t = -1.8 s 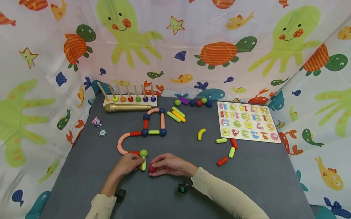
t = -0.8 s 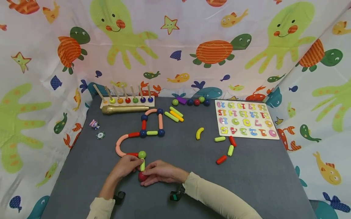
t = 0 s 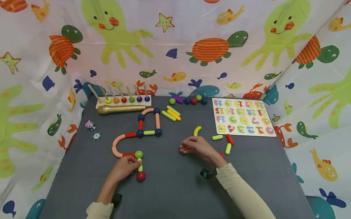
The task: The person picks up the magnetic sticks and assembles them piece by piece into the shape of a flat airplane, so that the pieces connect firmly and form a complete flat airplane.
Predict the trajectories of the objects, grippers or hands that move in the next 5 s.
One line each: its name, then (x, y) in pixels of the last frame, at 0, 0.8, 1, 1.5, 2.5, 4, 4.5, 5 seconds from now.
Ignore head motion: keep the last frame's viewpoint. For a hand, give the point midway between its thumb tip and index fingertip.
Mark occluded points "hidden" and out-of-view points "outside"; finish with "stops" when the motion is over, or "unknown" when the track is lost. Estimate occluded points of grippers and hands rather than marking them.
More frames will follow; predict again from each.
curved yellow magnetic stick: (196, 131) (196, 131) (196, 131) (193, 130) (151, 171) (145, 183) (145, 183) (149, 182)
left hand: (142, 163) (142, 163) (141, 163) (140, 163) (140, 163) (141, 163) (141, 163) (139, 170)
right hand: (184, 142) (212, 131) (203, 131) (195, 133) (156, 172) (150, 185) (150, 182) (165, 134)

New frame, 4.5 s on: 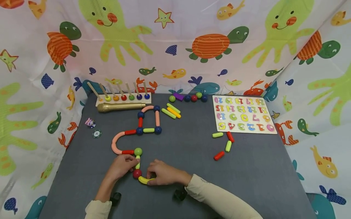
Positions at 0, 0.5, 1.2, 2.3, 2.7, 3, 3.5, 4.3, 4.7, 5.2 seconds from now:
green magnetic ball: (172, 99) (172, 99) (172, 99) (176, 110) (177, 115) (173, 134) (165, 164) (160, 173) stops
left hand: (141, 161) (139, 168) (143, 170) stops
right hand: (150, 180) (165, 132) (173, 115) (177, 104) (178, 113) (174, 131) (165, 161) (160, 172) (160, 172) (162, 146)

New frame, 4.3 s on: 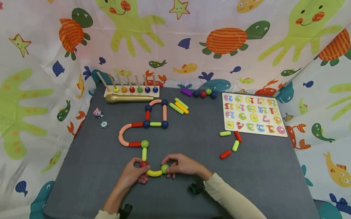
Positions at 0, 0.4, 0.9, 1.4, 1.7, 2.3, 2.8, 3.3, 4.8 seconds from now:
long green magnetic stick: (176, 108) (176, 108) (176, 108) (176, 108) (171, 105) (173, 105) (178, 123) (173, 144) (166, 157)
right hand: (165, 167) (165, 167) (169, 141) (177, 110) (177, 109) (179, 109) (180, 126) (175, 147) (167, 160)

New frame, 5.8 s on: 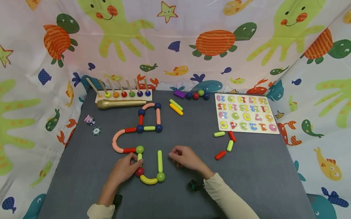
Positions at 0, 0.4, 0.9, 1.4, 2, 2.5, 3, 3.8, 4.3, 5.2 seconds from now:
short green magnetic stick: (219, 134) (218, 134) (217, 134) (183, 139) (151, 148) stops
green magnetic ball: (201, 92) (201, 92) (201, 92) (201, 92) (201, 92) (201, 92) (201, 92) (200, 93) (200, 92) (182, 112)
right hand: (172, 155) (210, 134) (217, 134) (184, 139) (153, 148) (149, 150) (150, 148) (198, 93) (202, 92) (182, 111)

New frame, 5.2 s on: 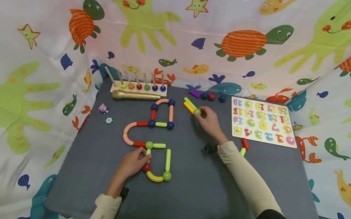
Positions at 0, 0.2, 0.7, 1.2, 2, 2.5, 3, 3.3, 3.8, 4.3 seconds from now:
green magnetic ball: (197, 113) (181, 130) (169, 144) stops
left hand: (150, 156) (151, 156) (150, 156) (158, 154) (166, 160) (169, 161) (169, 160) (168, 160) (169, 160) (155, 143)
right hand: (197, 112) (182, 129) (169, 144) (169, 146) (169, 144) (171, 143) (171, 144) (172, 143) (174, 143) (176, 142)

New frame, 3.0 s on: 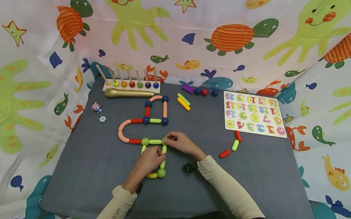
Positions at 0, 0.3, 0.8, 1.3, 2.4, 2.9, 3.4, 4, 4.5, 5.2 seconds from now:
long yellow magnetic stick: (184, 104) (184, 104) (184, 104) (184, 104) (183, 104) (182, 118) (179, 140) (179, 143) (182, 139) (179, 122)
left hand: (164, 156) (163, 156) (164, 155) (150, 140) (161, 140) (167, 138) (168, 142) stops
right hand: (165, 140) (167, 138) (168, 138) (170, 138) (187, 108) (187, 122) (186, 141) (183, 144) (186, 139) (181, 123)

